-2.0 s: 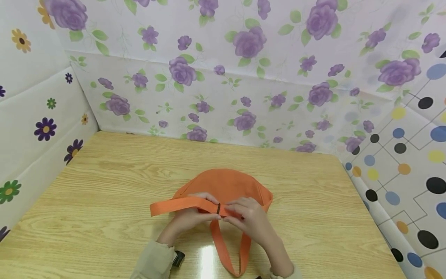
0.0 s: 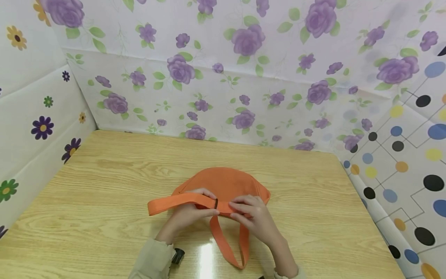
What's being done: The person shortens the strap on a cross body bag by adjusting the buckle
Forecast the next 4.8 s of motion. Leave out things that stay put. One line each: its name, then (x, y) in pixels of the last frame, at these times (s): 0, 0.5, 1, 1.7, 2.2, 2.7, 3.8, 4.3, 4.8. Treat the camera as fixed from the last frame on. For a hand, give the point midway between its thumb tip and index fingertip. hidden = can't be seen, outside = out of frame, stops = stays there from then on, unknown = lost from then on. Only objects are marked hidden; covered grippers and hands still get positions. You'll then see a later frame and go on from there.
right hand: (226, 209) (222, 210) (219, 209) (217, 208) (224, 209) (221, 210) (219, 209) (225, 210) (225, 210)

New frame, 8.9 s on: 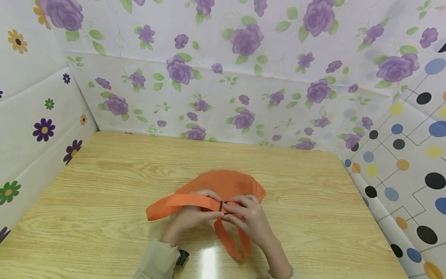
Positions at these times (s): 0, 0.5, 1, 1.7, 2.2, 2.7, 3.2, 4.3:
left hand: (221, 206) (220, 207) (220, 207) (221, 207) (223, 207) (222, 199) (216, 191) (204, 216)

